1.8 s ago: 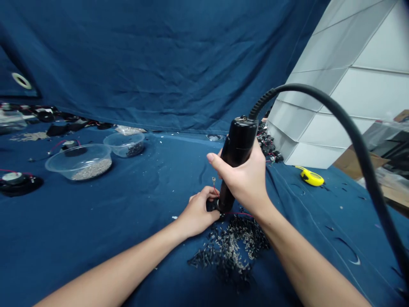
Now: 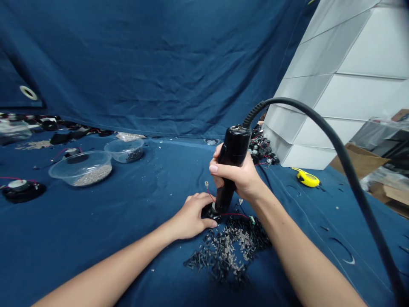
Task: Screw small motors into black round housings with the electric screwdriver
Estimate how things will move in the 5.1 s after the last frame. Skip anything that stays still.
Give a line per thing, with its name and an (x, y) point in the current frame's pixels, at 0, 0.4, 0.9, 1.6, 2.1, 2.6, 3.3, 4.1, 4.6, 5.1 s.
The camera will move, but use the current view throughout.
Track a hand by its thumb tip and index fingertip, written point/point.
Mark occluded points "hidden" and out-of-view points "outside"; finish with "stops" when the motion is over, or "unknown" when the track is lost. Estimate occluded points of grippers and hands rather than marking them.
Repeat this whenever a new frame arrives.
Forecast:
black corded electric screwdriver: (230, 169) (230, 166) (233, 168) (231, 172) (236, 168) (237, 168) (234, 168) (278, 154) (249, 173) (244, 184)
left hand: (218, 227)/(221, 204) (218, 228)/(216, 204) (219, 226)/(217, 205) (220, 225)/(217, 204) (218, 225)/(216, 204) (218, 226)/(215, 204) (217, 226)/(214, 204) (217, 226)/(212, 204) (204, 228)/(212, 203) (205, 234)/(216, 207)
right hand: (210, 168)/(216, 157) (209, 158)/(217, 153) (210, 164)/(218, 155) (206, 170)/(210, 153) (216, 162)/(221, 152) (219, 161)/(222, 150) (215, 154)/(225, 153) (293, 125)/(284, 135) (250, 160)/(248, 161) (248, 179)/(252, 191)

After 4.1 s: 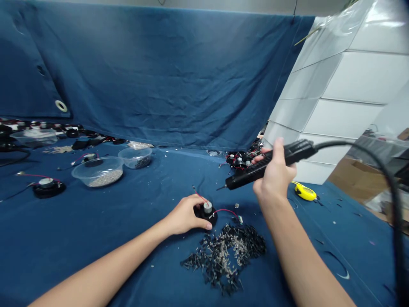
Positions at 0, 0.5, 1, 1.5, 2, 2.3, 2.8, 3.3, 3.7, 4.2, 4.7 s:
black corded electric screwdriver: (268, 165) (248, 183) (242, 193) stops
black round housing with motor and red wires: (206, 213) (204, 208) (204, 213) (207, 220) (204, 219) (203, 218) (203, 218) (202, 228) (201, 236) (205, 238) (208, 241)
left hand: (213, 229)/(210, 210) (200, 224)/(210, 206) (202, 229)/(213, 209) (209, 244)/(211, 222) (207, 236)/(210, 219) (204, 236)/(211, 217) (200, 235)/(211, 216) (196, 258)/(211, 223) (195, 287)/(213, 227) (201, 287)/(214, 231) (206, 290)/(218, 237)
right hand: (278, 141)/(273, 149) (249, 171)/(247, 172) (245, 188)/(248, 199) (210, 234)/(213, 219) (206, 222)/(211, 216) (204, 223)/(211, 216) (213, 226)/(214, 215) (213, 250)/(203, 233) (216, 260)/(205, 247) (223, 262)/(207, 256) (217, 262)/(216, 244)

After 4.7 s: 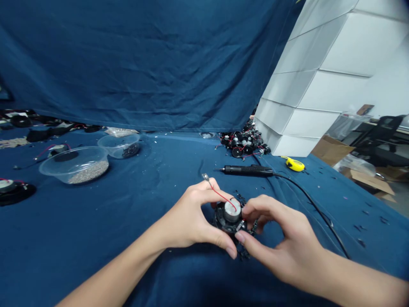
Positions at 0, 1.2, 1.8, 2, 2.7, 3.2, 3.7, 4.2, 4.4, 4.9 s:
black round housing with motor and red wires: (231, 218) (234, 215) (234, 218) (235, 221) (235, 221) (236, 221) (241, 227) (241, 223) (239, 222) (236, 218)
left hand: (242, 261)/(241, 212) (241, 245)/(237, 209) (245, 256)/(238, 217) (246, 266)/(241, 220) (252, 263)/(243, 218) (251, 259)/(245, 219) (252, 264)/(248, 228) (250, 238)/(255, 215) (249, 238)/(256, 214) (251, 236)/(253, 211)
right hand: (243, 235)/(243, 220) (245, 238)/(236, 221) (245, 233)/(240, 235) (248, 240)/(244, 240) (253, 229)/(246, 234) (257, 233)/(242, 231) (252, 235)/(250, 241) (251, 229)/(247, 232) (251, 229)/(245, 231) (250, 227)/(241, 226)

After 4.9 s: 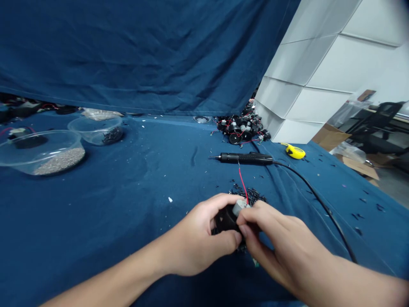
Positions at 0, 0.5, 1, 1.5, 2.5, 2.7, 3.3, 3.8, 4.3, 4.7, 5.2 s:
black round housing with motor and red wires: (232, 218) (234, 217) (235, 219) (236, 224) (237, 230) (238, 231) (238, 232) (243, 236) stops
left hand: (250, 242)/(252, 208) (252, 237)/(252, 202) (251, 236)/(252, 209) (254, 242)/(253, 214) (257, 261)/(259, 221) (257, 264)/(258, 218) (258, 269)/(254, 216) (257, 284)/(255, 216) (255, 284)/(257, 218) (259, 292)/(256, 216) outside/(255, 217)
right hand: (248, 229)/(237, 229) (252, 231)/(243, 232) (253, 231)/(248, 234) (258, 239)/(251, 244) (257, 249)/(254, 246) (258, 243)/(253, 241) (254, 239)/(256, 248) (264, 256)/(259, 259) (256, 251)/(262, 254) (260, 253)/(265, 265) (271, 257)/(263, 270)

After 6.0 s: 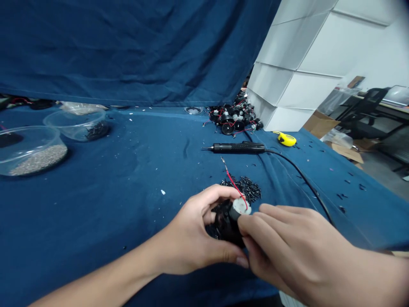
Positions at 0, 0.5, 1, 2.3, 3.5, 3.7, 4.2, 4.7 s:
black round housing with motor and red wires: (233, 222) (230, 222) (232, 220) (233, 224) (235, 230) (235, 229) (235, 227) (232, 225)
left hand: (249, 274)/(243, 203) (247, 282)/(238, 202) (247, 283)/(234, 198) (249, 295)/(238, 207) outside/(243, 209) (256, 300)/(239, 209) (253, 280)/(242, 212) (254, 290)/(235, 202)
right hand: (246, 240)/(254, 253) (260, 237)/(247, 246) (264, 241)/(248, 239) (255, 241)/(251, 251) (271, 251)/(256, 256) (269, 251)/(252, 256) (270, 256)/(250, 256) (271, 256)/(247, 247)

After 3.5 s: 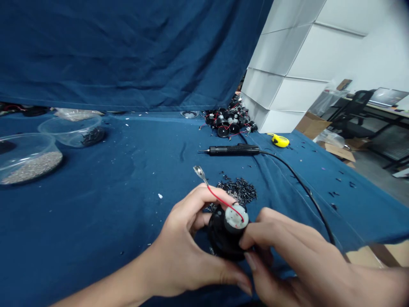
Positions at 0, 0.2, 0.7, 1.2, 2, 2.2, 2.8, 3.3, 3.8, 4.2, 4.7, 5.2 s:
black round housing with motor and red wires: (229, 229) (229, 228) (229, 226) (226, 224) (229, 223) (230, 224) (232, 223) (229, 226) (231, 227) (229, 226) (188, 180) (134, 146)
left hand: (249, 301)/(235, 209) (249, 294)/(232, 209) (247, 276)/(235, 211) (248, 285)/(228, 202) outside/(221, 198) (250, 306)/(219, 196) (233, 306)/(225, 192) outside/(226, 195) (234, 303)/(232, 194) (242, 291)/(236, 202) (178, 224)/(203, 152) unknown
right hand: (262, 247)/(249, 252) (260, 247)/(245, 253) (260, 251)/(244, 253) (262, 251)/(240, 244) (260, 249)/(257, 235) (258, 250)/(240, 237) (256, 252)/(246, 220) (248, 260)/(241, 240) (256, 263)/(235, 243) (268, 257)/(239, 243) (217, 194)/(198, 152) (157, 181)/(165, 164)

